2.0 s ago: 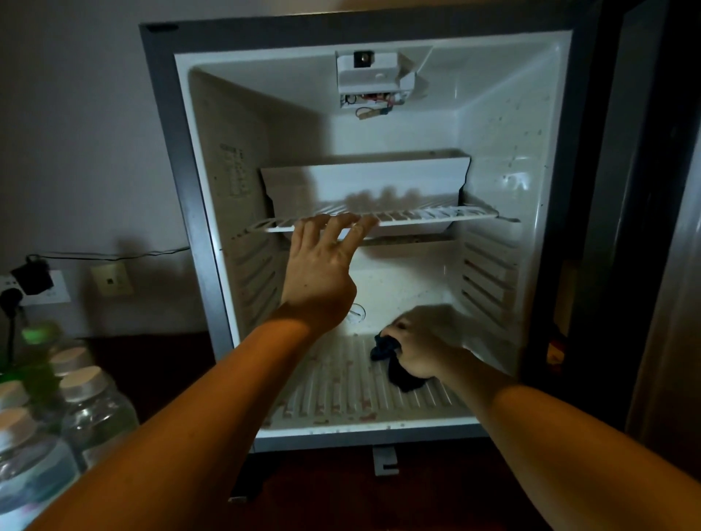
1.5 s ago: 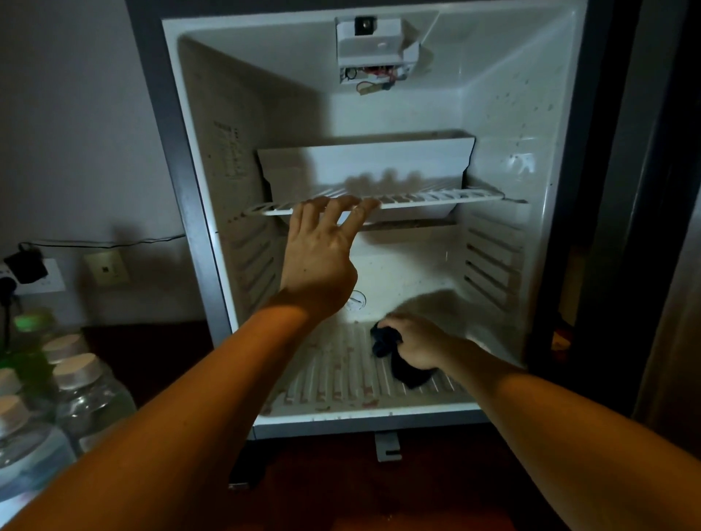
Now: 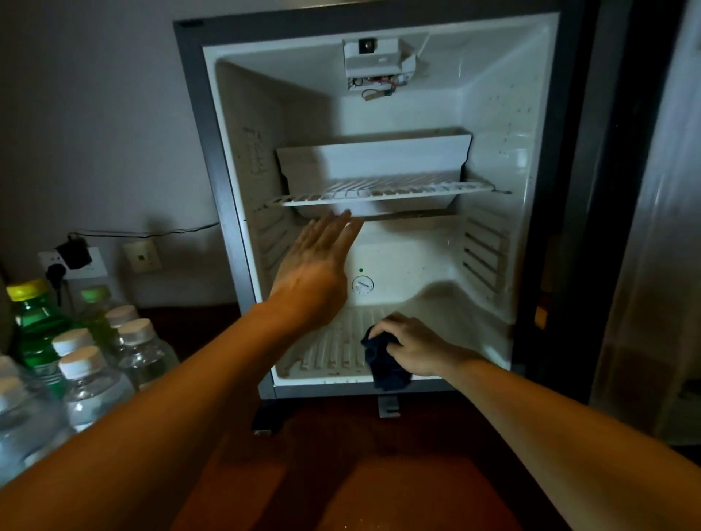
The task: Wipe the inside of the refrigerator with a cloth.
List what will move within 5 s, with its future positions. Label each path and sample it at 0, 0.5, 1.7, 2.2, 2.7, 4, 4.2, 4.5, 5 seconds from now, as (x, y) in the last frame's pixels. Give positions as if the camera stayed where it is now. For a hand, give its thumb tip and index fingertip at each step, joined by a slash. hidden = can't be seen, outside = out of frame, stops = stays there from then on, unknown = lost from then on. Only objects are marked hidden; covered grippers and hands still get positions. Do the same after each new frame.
dark blue cloth: (383, 360) (380, 350) (364, 328) (356, 346) (335, 374) (428, 342) (406, 353) (394, 367) (360, 339)
left hand: (332, 264)/(360, 211) (285, 299)/(248, 278) (276, 307)/(241, 285) (275, 307)/(242, 288) (276, 309)/(250, 290) (274, 309)/(250, 294) (275, 309)/(250, 294) (277, 308)/(243, 284) (277, 308)/(243, 284)
right hand: (390, 341)/(371, 336) (375, 352)/(367, 328) (362, 314)/(354, 299) (358, 346)/(351, 328) (333, 388)/(326, 367) (432, 347)/(438, 335) (399, 356)/(413, 328) (366, 350)/(389, 349) (359, 359)/(352, 334)

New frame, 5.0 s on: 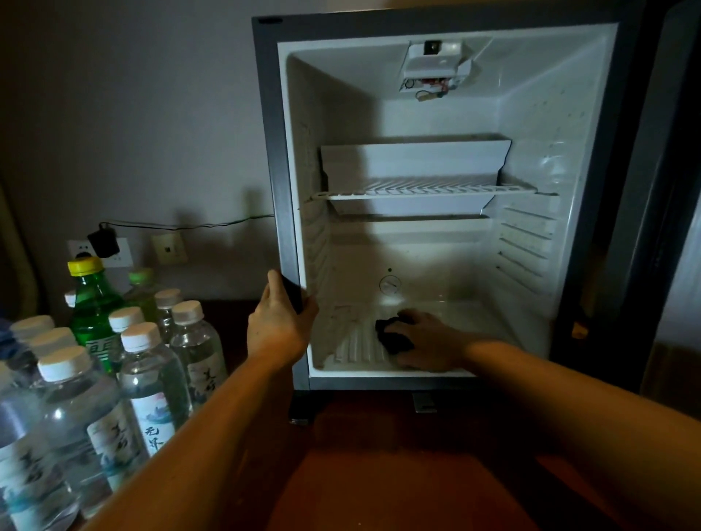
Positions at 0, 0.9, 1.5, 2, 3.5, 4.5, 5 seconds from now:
dark blue cloth: (393, 335) (359, 308) (365, 345) (346, 320) (358, 331) (339, 382) (394, 372)
left hand: (320, 298)/(286, 274) (314, 296)/(272, 260) (317, 295)/(281, 272) (316, 298)/(282, 271) (317, 296)/(284, 274) (316, 293)/(287, 274) (312, 301)/(294, 283)
right hand: (393, 354)/(384, 331) (356, 312)/(353, 296) (368, 342)/(349, 324) (344, 323)/(341, 310) (361, 331)/(345, 316) (340, 376)/(317, 368) (402, 372)/(390, 371)

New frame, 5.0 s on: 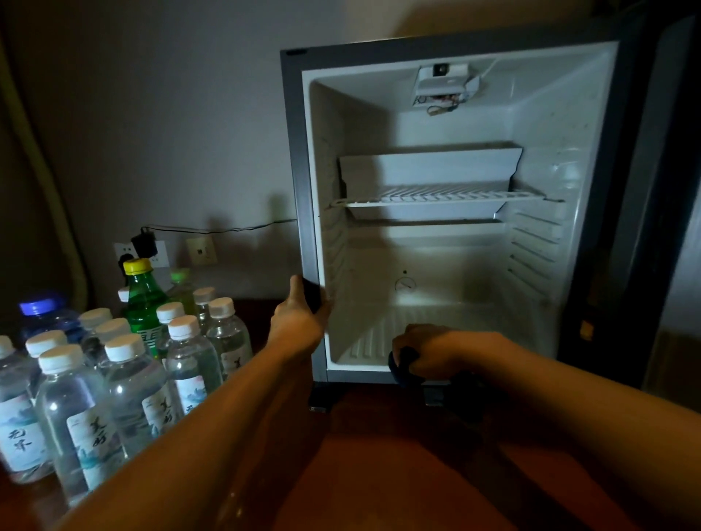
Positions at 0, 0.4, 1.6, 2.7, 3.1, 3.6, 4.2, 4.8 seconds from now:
dark blue cloth: (405, 367) (390, 325) (361, 278) (350, 309) (352, 283) (350, 286) (349, 286) (348, 292)
left hand: (330, 299)/(314, 283) (396, 359)/(356, 319) (331, 296)/(320, 285) (335, 295)/(323, 281) (333, 296)/(320, 279) (334, 297)/(323, 278) (332, 298)/(322, 280) (332, 312)/(324, 292)
right hand: (412, 367)/(401, 366) (392, 314)/(387, 302) (362, 282)/(369, 272) (355, 300)/(353, 289) (350, 278)/(348, 267) (352, 271)/(357, 273) (347, 273)/(350, 273) (349, 269)/(344, 283)

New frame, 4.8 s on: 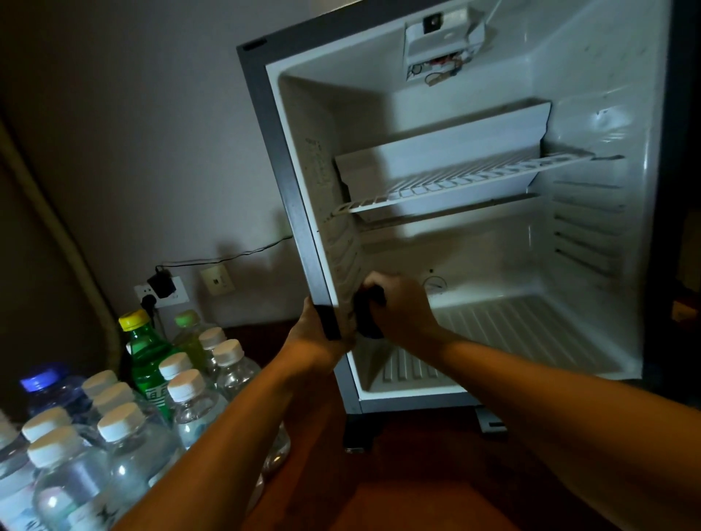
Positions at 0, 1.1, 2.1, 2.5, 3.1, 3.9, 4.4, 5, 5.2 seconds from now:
dark blue cloth: (368, 310) (382, 354) (373, 293) (370, 317) (360, 300) (362, 278) (358, 256) (342, 256) (337, 231)
left hand: (354, 335)/(342, 312) (393, 361)/(361, 330) (346, 304)/(305, 273) (348, 307)/(309, 271) (348, 309)/(302, 272) (353, 303)/(304, 269) (352, 303)/(297, 270) stops
right hand: (365, 282)/(362, 300) (407, 320)/(387, 332) (372, 277)/(371, 278) (362, 300)/(360, 299) (354, 289)/(356, 282) (354, 257)/(356, 250) (351, 238)/(350, 233) (337, 232)/(339, 217) (337, 211)/(339, 199)

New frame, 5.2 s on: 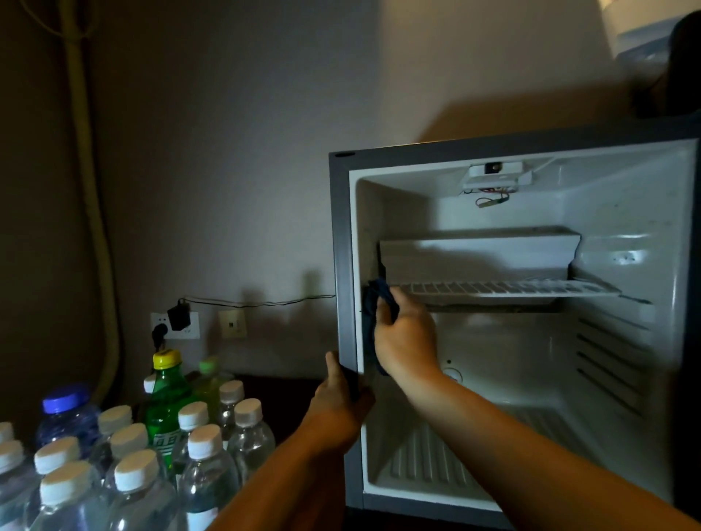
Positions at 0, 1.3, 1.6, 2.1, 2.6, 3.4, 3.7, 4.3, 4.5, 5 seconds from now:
dark blue cloth: (377, 313) (421, 338) (411, 331) (407, 307) (389, 280) (369, 286) (359, 295) (404, 261) (426, 234) (376, 258)
white wire shelf: (493, 289) (496, 287) (495, 288) (493, 270) (495, 273) (495, 281) (491, 288) stops
left hand: (372, 385)/(324, 340) (425, 367)/(434, 321) (412, 360)/(430, 319) (407, 363)/(429, 326) (412, 315)/(405, 281) (398, 322)/(409, 283) (392, 320)/(399, 289) (425, 268)/(397, 243) (386, 262)/(348, 224) (360, 301)/(349, 284)
right hand: (382, 296)/(383, 284) (460, 307)/(453, 282) (447, 292)/(425, 291) (437, 259)/(427, 261) (437, 263)/(427, 263) (444, 276)/(433, 285) (451, 297)/(446, 289) (407, 246)/(405, 250) (429, 228)/(442, 224) (370, 246)/(365, 263)

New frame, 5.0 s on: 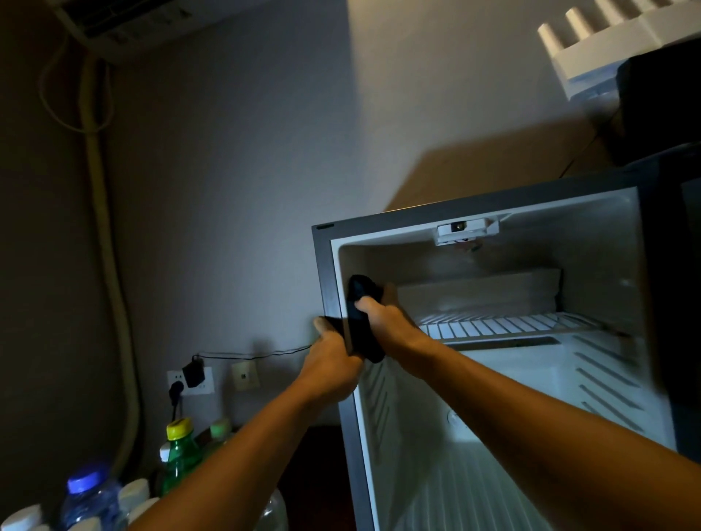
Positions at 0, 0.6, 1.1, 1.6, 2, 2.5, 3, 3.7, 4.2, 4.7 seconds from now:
dark blue cloth: (365, 314) (367, 308) (375, 300) (370, 304) (364, 286) (386, 323) (373, 369) (446, 432) (498, 435) (572, 394)
left hand: (355, 355)/(344, 338) (349, 337)/(337, 309) (353, 333)/(334, 305) (353, 337)/(340, 310) (354, 337)/(341, 309) (340, 385)/(338, 339) (325, 392)/(335, 336) (470, 476)/(430, 404) (490, 436)/(484, 410) (583, 423)/(556, 388)
right hand: (357, 304)/(355, 319) (358, 282)/(360, 308) (374, 288)/(382, 283) (371, 288)/(369, 283) (367, 279)/(361, 258) (394, 307)/(369, 290) (377, 357)/(361, 350) (446, 405)/(440, 421) (472, 404)/(474, 416) (576, 401)/(560, 357)

